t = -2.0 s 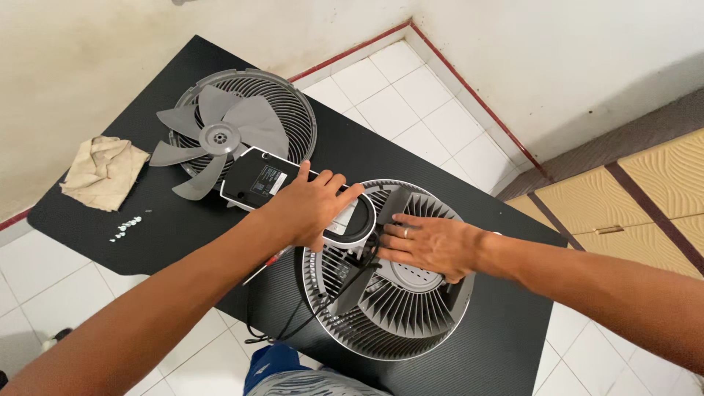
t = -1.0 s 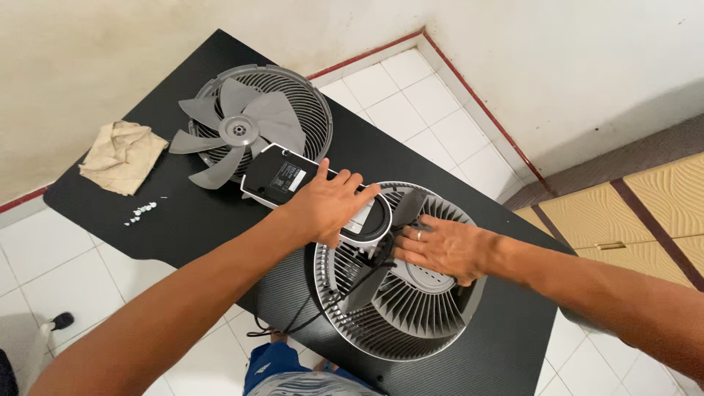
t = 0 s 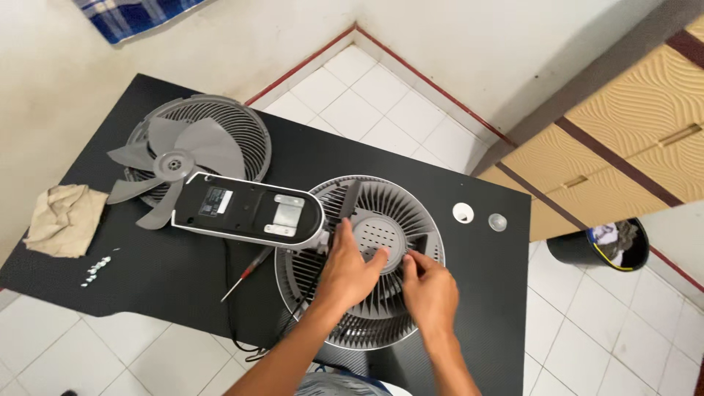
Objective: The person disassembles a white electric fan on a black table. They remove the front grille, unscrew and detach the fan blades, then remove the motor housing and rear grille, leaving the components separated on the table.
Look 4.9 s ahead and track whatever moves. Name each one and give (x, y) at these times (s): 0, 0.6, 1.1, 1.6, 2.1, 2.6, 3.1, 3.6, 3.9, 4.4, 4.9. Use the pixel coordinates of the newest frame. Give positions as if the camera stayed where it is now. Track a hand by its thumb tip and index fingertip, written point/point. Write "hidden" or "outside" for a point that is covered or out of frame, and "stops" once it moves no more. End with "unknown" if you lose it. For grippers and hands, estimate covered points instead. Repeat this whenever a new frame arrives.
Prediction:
white-rimmed rear fan grille: (359, 262) (366, 262) (367, 263) (370, 265) (374, 263) (379, 266) (360, 264) (356, 264) (356, 264) (356, 264) (363, 264)
gray perforated motor cover: (378, 240) (384, 243) (385, 242) (392, 244) (392, 243) (398, 247) (378, 250) (375, 255) (377, 258) (376, 255) (385, 257)
left hand: (387, 250)/(340, 216) (352, 246)/(348, 239) (356, 251)/(347, 237) (377, 272)/(383, 216) (365, 273)/(389, 210) (376, 276)/(400, 211) (302, 267)/(287, 238) (333, 237)/(327, 222) (334, 244)/(331, 232) (333, 239)/(326, 228) (324, 264)/(306, 246)
right hand: (409, 258)/(413, 254) (419, 256)/(421, 257) (418, 254)/(420, 255) (418, 256)/(421, 250) (419, 256)/(422, 249) (417, 259)/(429, 245) (401, 281)/(345, 246) (412, 267)/(340, 249) (416, 274)/(344, 252) (397, 247)/(337, 250) (425, 261)/(346, 252)

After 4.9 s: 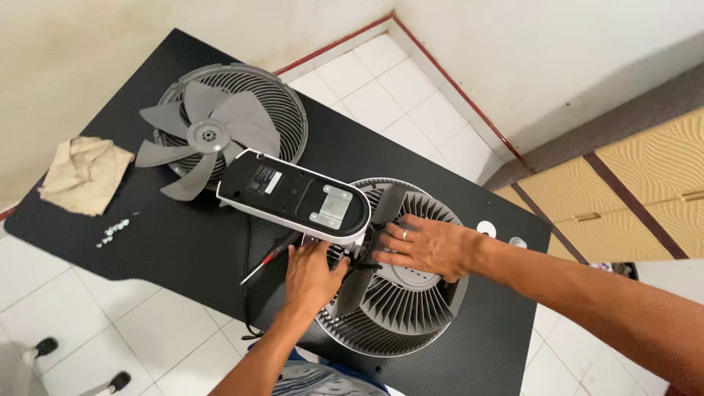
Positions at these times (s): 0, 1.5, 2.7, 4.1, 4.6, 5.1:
white fan stand with motor: (295, 197) (321, 202) stops
white-rimmed rear fan grille: (385, 268) (399, 285) (396, 283) (390, 285) (395, 279) (380, 296)
gray perforated motor cover: (414, 266) (430, 276) (417, 276) (411, 281) (433, 277) (468, 251)
left hand: (347, 262)/(330, 241) (399, 301)/(431, 251) (398, 244)/(382, 247) (425, 270)/(400, 277) (443, 266)/(411, 267) (482, 233)/(440, 224)
right hand: (451, 275)/(374, 255) (448, 300)/(454, 287) (442, 307)/(451, 300) (388, 312)/(445, 296) (375, 318)/(407, 302) (446, 330)/(441, 320)

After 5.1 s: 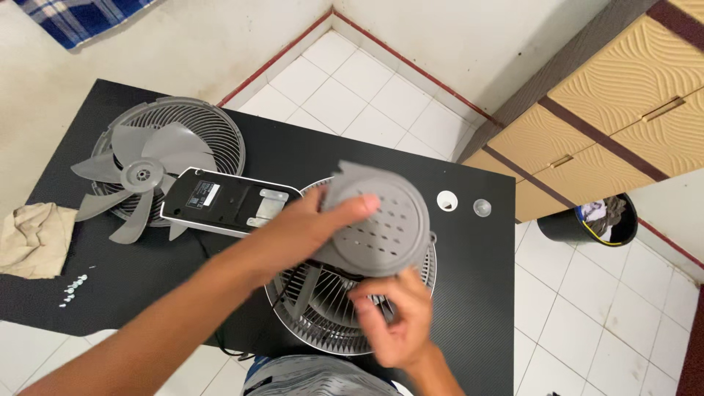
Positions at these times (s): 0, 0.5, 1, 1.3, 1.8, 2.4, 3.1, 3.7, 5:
gray perforated motor cover: (374, 222) (321, 224) (288, 217) (195, 259) outside outside (71, 86) (113, 95) (99, 112)
gray fan blade: (142, 175) (142, 175) (142, 175) (142, 175) (142, 175) (117, 170) (146, 174) (124, 168) (109, 153)
left hand: (365, 202)/(356, 202) (270, 207)/(316, 204) (195, 187)/(276, 197) (121, 255)/(204, 228) (26, 303)/outside (17, 169)/outside (70, 125)/(14, 56) (101, 103)/(102, 68) (236, 263)/(248, 243)
right hand: (366, 302)/(362, 295) (373, 240)/(366, 220) (355, 220)/(357, 207) (255, 217)/(238, 206) (46, 278)/(57, 250) (35, 170)/(48, 150) (145, 170)/(164, 140) (143, 168)/(156, 139) (382, 241)/(409, 223)

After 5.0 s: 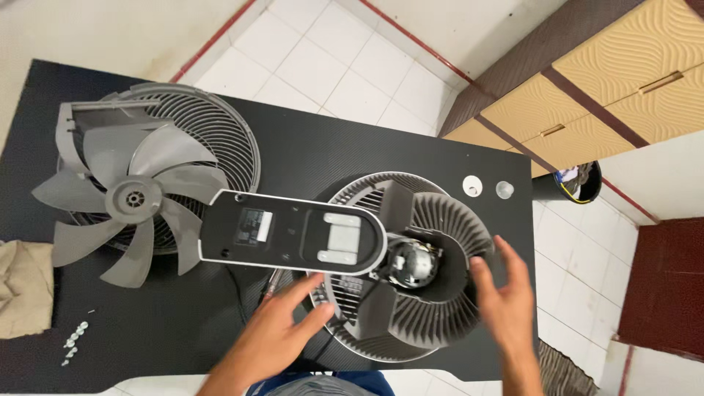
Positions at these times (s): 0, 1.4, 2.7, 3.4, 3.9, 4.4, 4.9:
white fan stand with motor: (299, 234) (281, 221) (233, 223) (288, 135) (223, 192) (243, 253) (368, 245)
white-rimmed rear fan grille: (405, 270) (414, 274) (477, 259) stops
left hand: (328, 305)/(324, 273) (367, 235)/(358, 219) (286, 214)/(274, 197) (374, 214)/(358, 193) (368, 226)/(345, 205) (239, 265)/(252, 237) (355, 297)/(357, 231)
right hand: (476, 260)/(501, 237) (452, 352)/(482, 285) (499, 325)/(517, 287) (370, 280)/(413, 134) (357, 322)/(323, 306) (317, 264)/(290, 246) (399, 227)/(393, 210)

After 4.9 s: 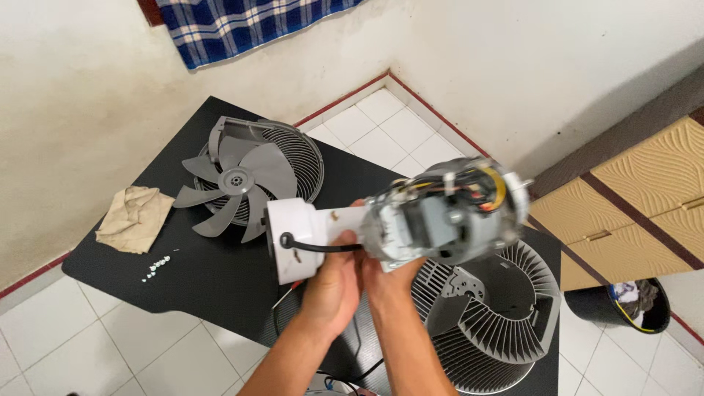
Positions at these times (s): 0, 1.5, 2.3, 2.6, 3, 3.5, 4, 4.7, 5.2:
white fan stand with motor: (368, 225) (577, 182) (663, 222) (685, 203) (626, 206) (589, 229) (546, 256) (534, 285) (508, 271)
white-rimmed rear fan grille: (484, 306) (484, 306) (484, 306) (484, 306) (490, 307) (466, 318) (400, 322) (370, 320) (360, 323)
black power cord: (357, 363) (313, 350) (433, 201) (471, 207) (518, 204) stops
left hand: (350, 235)/(362, 208) (227, 378)/(231, 370) (392, 176)/(396, 181) (441, 200)/(434, 212) (548, 308)/(501, 257) (503, 374)/(483, 342) (414, 372)/(399, 348) (366, 353)/(362, 344) (350, 355)/(348, 352)
right hand: (391, 215)/(389, 205) outside outside outside (665, 179)/(689, 178) (596, 206)/(620, 206) (530, 238)/(545, 235) (514, 264)/(523, 254) (491, 239)/(495, 233)

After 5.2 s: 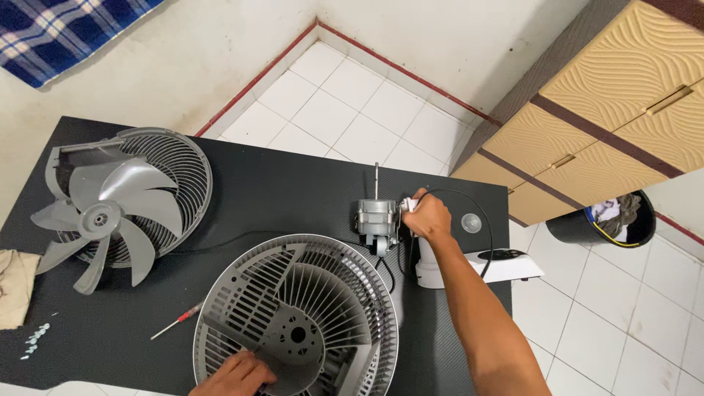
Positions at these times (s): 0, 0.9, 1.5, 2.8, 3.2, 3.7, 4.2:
white fan stand with motor: (431, 244) (423, 230) (424, 234) (419, 235) (417, 238) (423, 233) (423, 233)
left hand: (265, 379)/(268, 374) outside/(282, 387) (293, 371)/(275, 365) (316, 314)/(317, 295) (318, 310)/(319, 291) (320, 314)/(321, 298) (218, 345)/(209, 333)
right hand: (408, 212)/(414, 201) (395, 208)/(403, 195) (398, 216)/(421, 193) (386, 205)/(386, 194) (383, 203)/(379, 191) (413, 226)/(416, 220) (391, 366)/(404, 330)

